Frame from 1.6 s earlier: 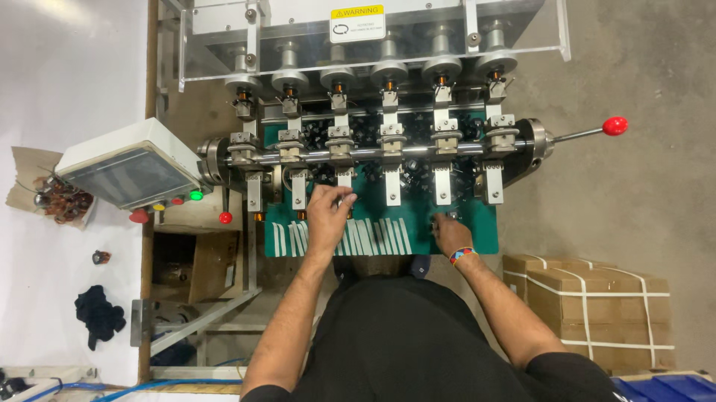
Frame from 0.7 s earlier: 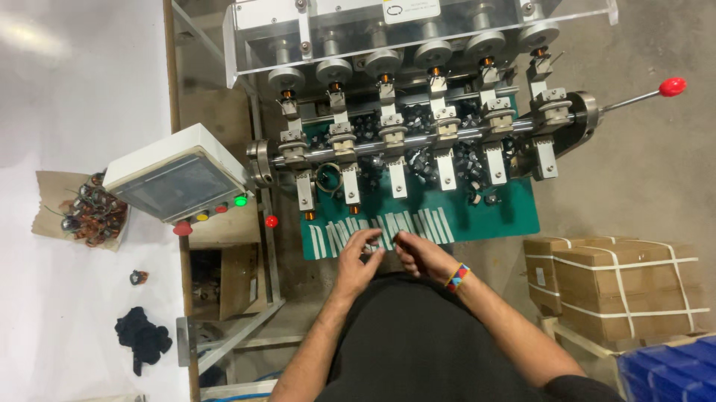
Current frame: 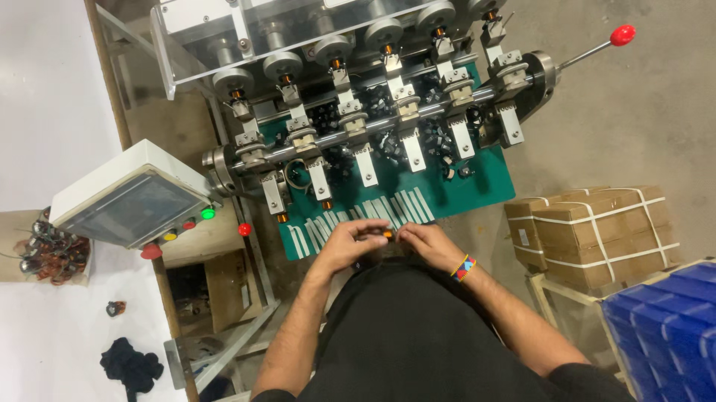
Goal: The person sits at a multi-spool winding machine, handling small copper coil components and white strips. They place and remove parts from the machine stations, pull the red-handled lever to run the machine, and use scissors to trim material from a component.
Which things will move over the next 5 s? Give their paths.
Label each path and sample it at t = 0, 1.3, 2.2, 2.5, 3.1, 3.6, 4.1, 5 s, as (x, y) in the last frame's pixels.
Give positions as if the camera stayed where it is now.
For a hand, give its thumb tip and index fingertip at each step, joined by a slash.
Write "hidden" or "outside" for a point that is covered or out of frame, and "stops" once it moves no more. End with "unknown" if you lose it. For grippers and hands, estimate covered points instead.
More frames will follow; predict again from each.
copper coil bobbin: (386, 233) (382, 218) (391, 226) (384, 222) (412, 211) (429, 209) (430, 179) (430, 179)
copper coil bobbin: (327, 204) (327, 204) (327, 204) (327, 204) (327, 204) (327, 204) (327, 204) (373, 216)
white tape strip: (424, 203) (416, 202) (401, 250) (395, 233) (411, 220) hidden hidden hidden
left hand: (384, 240)/(387, 222) (384, 228)/(374, 213) (389, 238)/(391, 216) (388, 231)/(390, 214) (412, 230)/(405, 200) (365, 204)/(357, 203) (306, 212)/(303, 209) (376, 225)/(375, 207)
right hand: (399, 233)/(397, 240) (407, 223)/(405, 207) (393, 229)/(395, 212) (406, 246)/(405, 248) (415, 212)/(412, 208) (425, 210)/(421, 204) (383, 223)/(380, 210) (393, 216)/(389, 238)

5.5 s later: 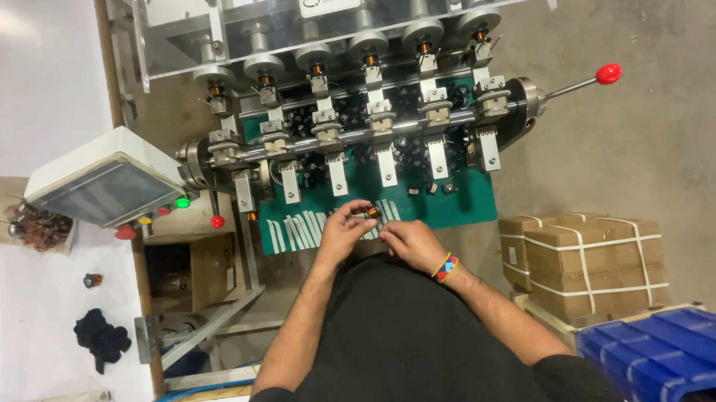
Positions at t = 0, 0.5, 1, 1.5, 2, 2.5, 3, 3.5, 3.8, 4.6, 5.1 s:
copper coil bobbin: (371, 212) (354, 232) (348, 234) (354, 244) (357, 238) (384, 230) (423, 220) (423, 208) stops
copper coil bobbin: (251, 216) (251, 216) (251, 216) (251, 216) (251, 216) (251, 216) (251, 216) (251, 216) (263, 232) (349, 247) (358, 209)
white tape strip: (395, 211) (395, 216) (368, 250) (365, 251) (369, 239) hidden hidden hidden hidden hidden hidden
left hand: (373, 221)/(370, 202) (357, 240)/(348, 225) (357, 240)/(349, 213) (351, 246)/(359, 233) (360, 252)/(362, 221) (385, 245)/(380, 215) (336, 216)/(330, 214) (241, 207)/(242, 207) (294, 229)/(296, 228) (350, 249)/(357, 233) (355, 218)/(354, 202)
right hand: (380, 235)/(384, 241) (389, 202)/(389, 194) (363, 238)/(360, 222) (373, 255)/(373, 254) (372, 236)/(371, 233) (393, 225)/(395, 221) (416, 220)/(422, 207) (335, 230)/(337, 220) (266, 208)/(264, 223) (369, 231)/(368, 237) (404, 230)/(403, 244)

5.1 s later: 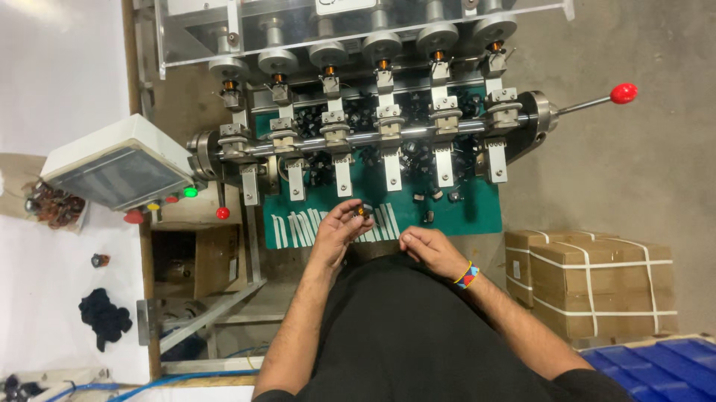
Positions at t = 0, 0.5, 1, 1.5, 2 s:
copper coil bobbin: (362, 211) (389, 227) (367, 229) (325, 242) (345, 248)
white tape strip: (393, 220) (393, 220) (393, 220) (379, 216) (362, 261)
left hand: (359, 220)/(359, 203) (388, 238)/(386, 219) (371, 236)/(365, 219) (337, 250)/(334, 234) (352, 257)/(357, 239)
right hand: (406, 236)/(405, 249) (400, 234)/(400, 243) (384, 241)/(385, 230) (366, 247)/(365, 240) (367, 254)/(374, 235)

